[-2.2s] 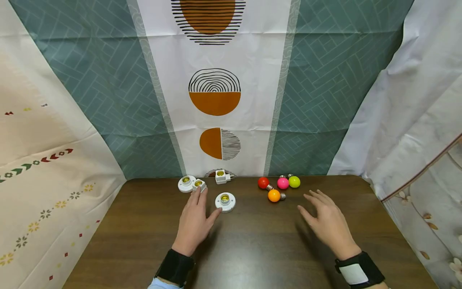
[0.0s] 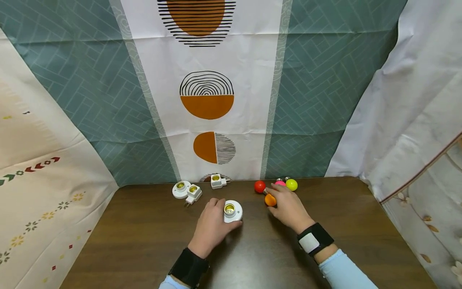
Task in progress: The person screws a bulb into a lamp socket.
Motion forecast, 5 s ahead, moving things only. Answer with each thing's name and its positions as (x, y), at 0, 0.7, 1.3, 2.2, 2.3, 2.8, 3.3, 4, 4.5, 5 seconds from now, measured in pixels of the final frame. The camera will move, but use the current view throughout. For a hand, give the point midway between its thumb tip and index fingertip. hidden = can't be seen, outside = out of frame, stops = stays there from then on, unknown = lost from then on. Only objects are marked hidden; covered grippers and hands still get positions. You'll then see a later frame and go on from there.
round white lamp socket: (232, 211) (230, 214) (233, 221) (245, 219) (245, 219) (243, 224) (242, 224) (243, 222) stops
orange light bulb: (270, 200) (273, 204) (275, 207) (259, 200) (256, 202) (248, 211) (247, 211) (247, 208) stops
left hand: (230, 212) (229, 215) (233, 223) (244, 219) (244, 219) (247, 221) (247, 220) (247, 217) stops
right hand: (265, 199) (269, 206) (270, 207) (255, 201) (251, 203) (243, 212) (243, 212) (242, 209) (242, 207) (241, 205)

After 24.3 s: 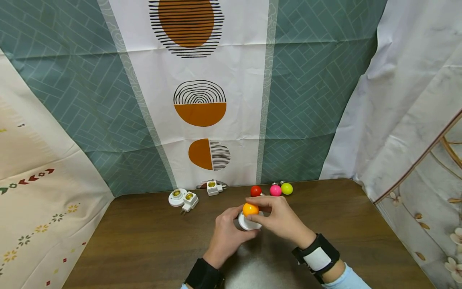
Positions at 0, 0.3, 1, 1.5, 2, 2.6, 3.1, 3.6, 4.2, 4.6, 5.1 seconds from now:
right hand: (244, 210) (245, 209) (245, 211) (245, 210) (246, 211) (246, 213) (245, 214) (244, 213) (250, 208) (255, 209) (253, 213)

